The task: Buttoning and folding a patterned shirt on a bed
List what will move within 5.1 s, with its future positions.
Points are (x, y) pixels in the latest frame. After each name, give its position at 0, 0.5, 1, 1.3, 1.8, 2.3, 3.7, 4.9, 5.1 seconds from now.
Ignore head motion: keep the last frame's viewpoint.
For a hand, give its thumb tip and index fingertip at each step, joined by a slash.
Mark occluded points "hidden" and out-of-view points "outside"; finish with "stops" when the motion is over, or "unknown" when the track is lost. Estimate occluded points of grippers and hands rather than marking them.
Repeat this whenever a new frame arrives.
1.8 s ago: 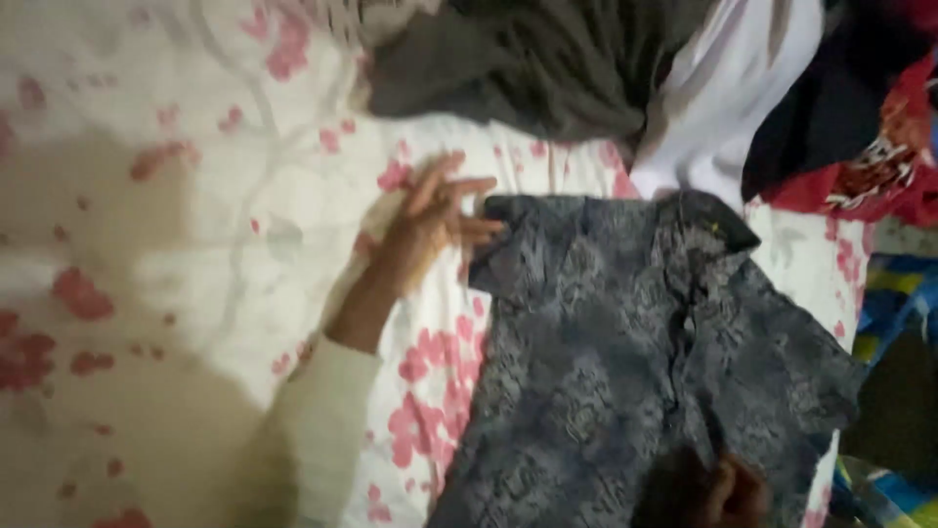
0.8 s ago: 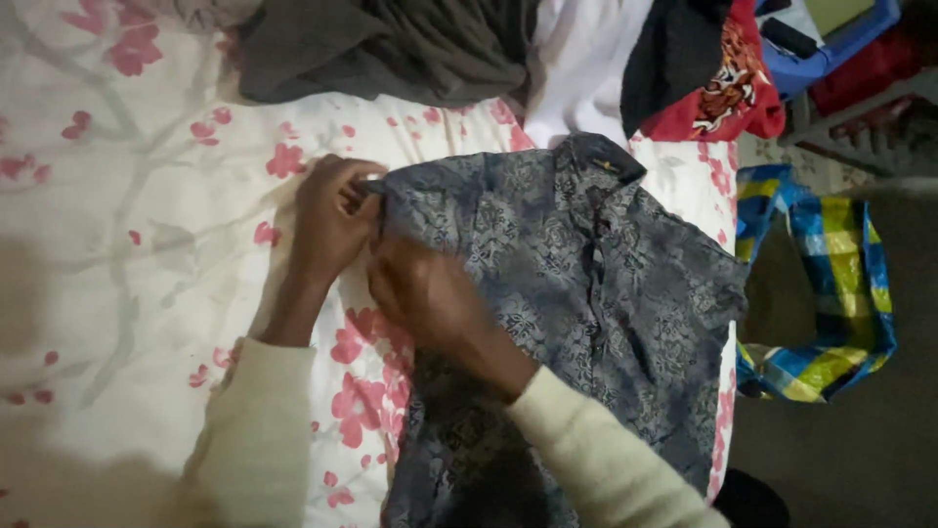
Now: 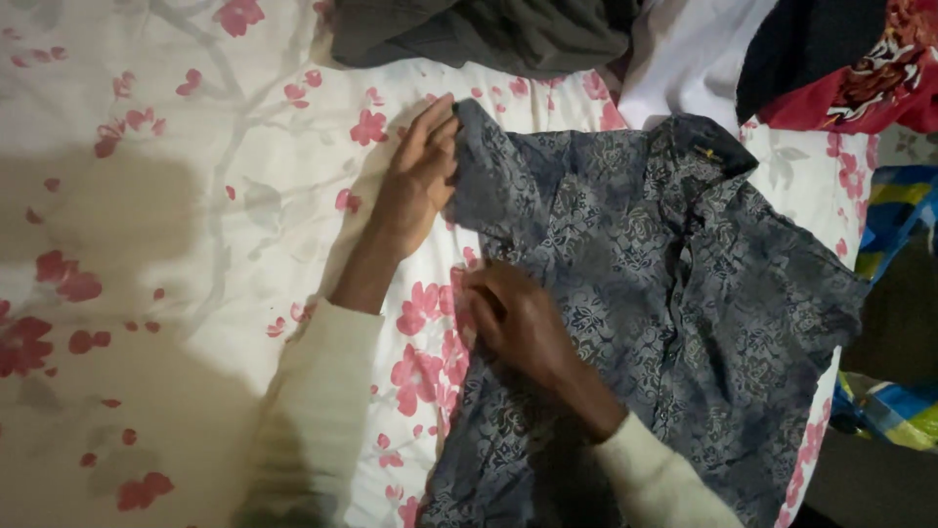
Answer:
dark grey patterned short-sleeved shirt: (652, 389) (642, 383) (641, 382) (636, 382) (634, 371) (602, 389) (673, 424) (782, 439) (754, 424)
left hand: (453, 144)/(448, 99) (496, 168)/(414, 68) (463, 154)/(387, 81) (443, 148)/(390, 78) (470, 176)/(403, 78) (414, 166)/(423, 128) (768, 223)/(785, 191) (913, 298)/(917, 296) (837, 314)/(852, 290)
right hand: (473, 296)/(463, 286) (475, 317)/(472, 299) (483, 319)/(472, 298) (478, 307)/(492, 270) (463, 323)/(461, 270) (756, 360)/(773, 335) (795, 365)/(806, 357) (814, 367)/(827, 362) (814, 364)/(816, 357)

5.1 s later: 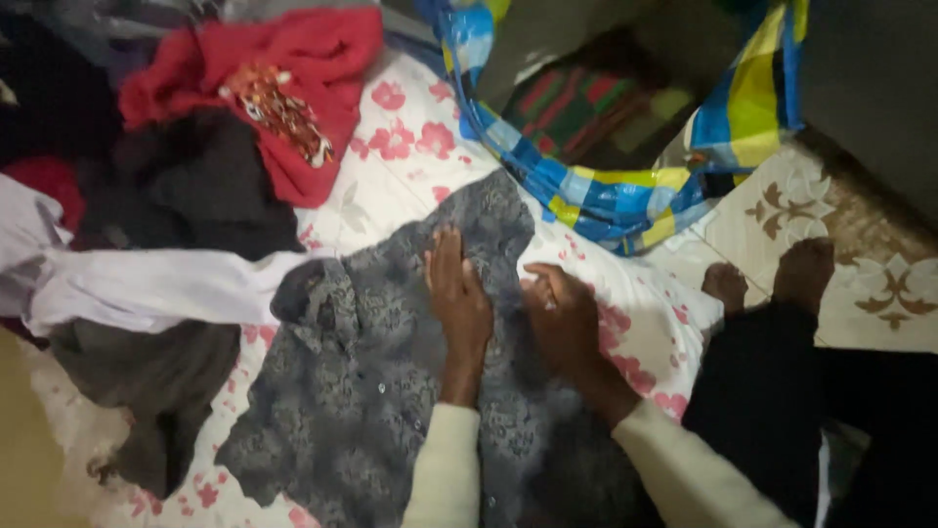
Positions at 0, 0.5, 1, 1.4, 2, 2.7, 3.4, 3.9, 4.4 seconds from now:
dark grey patterned short-sleeved shirt: (454, 447) (445, 442) (446, 443) (443, 427) (442, 458) (441, 446) (427, 463) stops
left hand: (464, 261)/(455, 230) (472, 259)/(454, 233) (498, 255)/(453, 226) (510, 258)/(452, 227) (471, 241)/(440, 219) (467, 175)/(460, 167) (444, 268)/(431, 232) (427, 264)/(470, 235) (440, 227)/(415, 214)
right hand: (524, 284)/(526, 270) (522, 260)/(519, 246) (563, 251)/(555, 231) (529, 258)/(531, 245) (564, 246)/(554, 266) (540, 243)/(549, 248) (555, 240)/(552, 240) (453, 319)/(443, 273) (483, 310)/(458, 274)

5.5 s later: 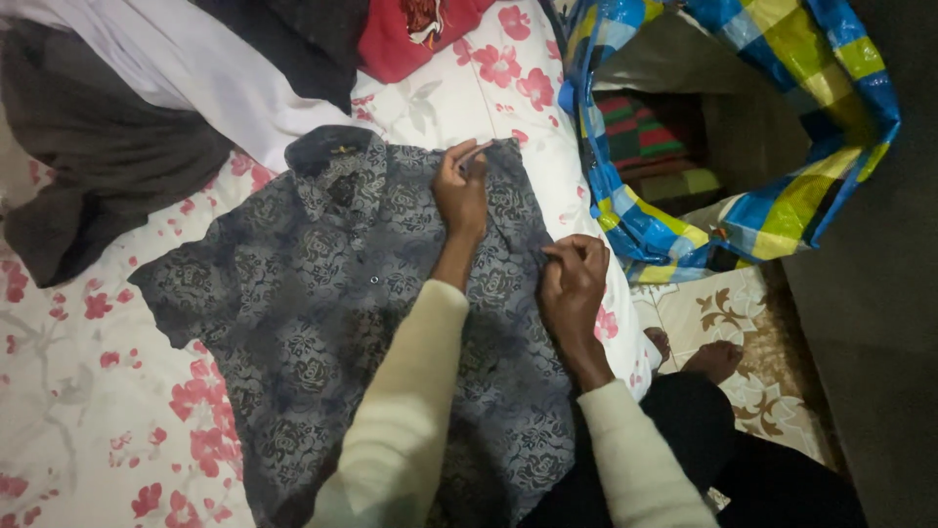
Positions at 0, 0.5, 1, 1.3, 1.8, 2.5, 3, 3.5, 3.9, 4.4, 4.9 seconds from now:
dark grey patterned short-sleeved shirt: (388, 367) (398, 365) (399, 388) (402, 391) (410, 388) (280, 379) (304, 378) (317, 362) (322, 359) (311, 363) (313, 367)
left hand: (482, 158)/(476, 140) (533, 204)/(539, 163) (532, 215)/(515, 171) (528, 211)/(514, 168) (159, 321)/(162, 309) (96, 296)/(128, 323) (165, 342)/(176, 360) (158, 320)/(160, 285) (176, 323)/(179, 325) (172, 359)/(167, 281) (199, 343)/(151, 261)
right hand: (562, 255)/(544, 252) (546, 258)/(552, 226) (529, 295)/(527, 257) (538, 318)/(539, 277) (581, 377)/(600, 332) (408, 306)/(417, 294) (187, 385)/(196, 379) (251, 327)/(254, 306) (250, 331)/(257, 307) (252, 334)/(257, 306) (247, 341)/(257, 308)

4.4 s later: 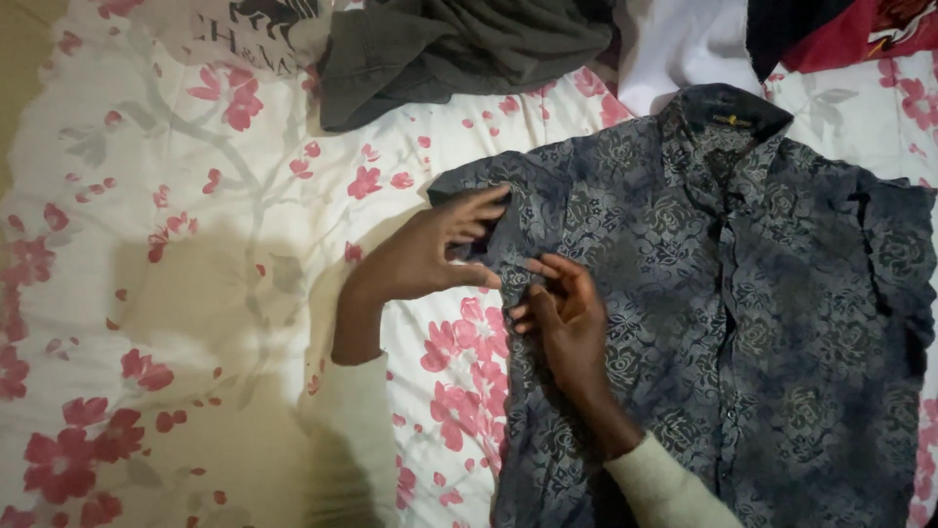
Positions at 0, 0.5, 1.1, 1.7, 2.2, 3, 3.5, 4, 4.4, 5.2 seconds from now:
dark grey patterned short-sleeved shirt: (711, 364) (710, 370) (708, 371) (704, 368) (699, 361) (695, 351) (702, 359) (702, 372) stops
left hand: (504, 291)/(503, 188) (506, 279)/(480, 154) (481, 261)/(467, 159) (436, 183)/(369, 137) (477, 212)/(418, 156) (459, 196)/(450, 156) (543, 211)/(530, 156) (536, 223)/(542, 170) (522, 278)/(546, 185) (518, 220)/(493, 222)
right hand: (537, 288)/(546, 257) (543, 296)/(562, 260) (520, 305)/(522, 284) (492, 328)/(492, 278) (488, 312)/(485, 269) (541, 213)/(541, 170) (581, 219)/(548, 202) (573, 196)/(538, 186) (507, 291)/(530, 230) (555, 216)/(572, 188)

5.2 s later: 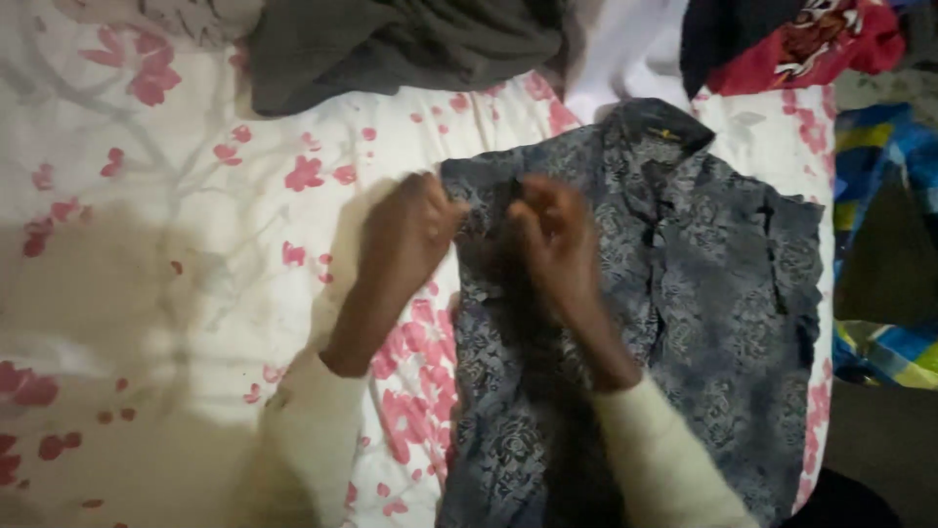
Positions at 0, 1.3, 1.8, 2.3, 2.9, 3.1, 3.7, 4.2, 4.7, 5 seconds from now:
dark grey patterned short-sleeved shirt: (638, 359) (624, 370) (621, 380) (621, 370) (617, 368) (617, 368) (587, 356) (604, 335) (634, 352) (628, 334)
left hand: (469, 215)/(443, 216) (506, 329)/(482, 307) (507, 331)/(482, 326) (505, 324)/(486, 324) (427, 185)/(400, 217) (385, 169)/(372, 209) (423, 281)/(410, 266) (428, 496)/(429, 472) (432, 517)/(436, 489) outside
right hand: (506, 212)/(524, 185) (479, 227)/(458, 195) (476, 212)/(469, 162) (472, 264)/(460, 213) (633, 402)/(638, 372) (824, 477)/(830, 451) (748, 494)/(762, 488) (754, 505)/(756, 490) outside outside

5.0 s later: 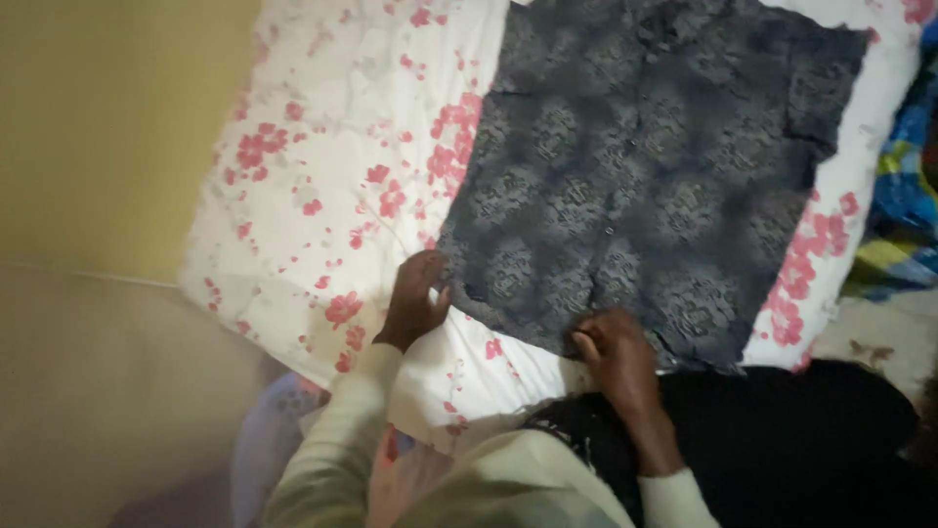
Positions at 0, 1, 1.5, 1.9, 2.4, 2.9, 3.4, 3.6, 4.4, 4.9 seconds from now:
dark grey patterned short-sleeved shirt: (638, 161) (624, 161) (620, 157) (618, 160) (613, 164) (611, 162) (612, 162) (610, 163) (616, 163) (618, 169)
left hand: (450, 286)/(448, 257) (416, 273)/(421, 270) (413, 281)/(415, 276) (407, 265)/(408, 278) (403, 276)/(413, 273) (419, 279)/(404, 266) (577, 336)/(564, 322) (581, 335)/(564, 318) (546, 348)/(531, 355) (593, 263)/(573, 257)
right hand: (575, 331)/(582, 326) (574, 325)/(575, 320) (573, 348)/(571, 345) (574, 351)/(578, 353) (558, 348)/(566, 353) (568, 363)/(574, 373) (594, 355)/(602, 343) (590, 354)/(602, 349) (594, 372)/(603, 365) (719, 351)/(742, 351)

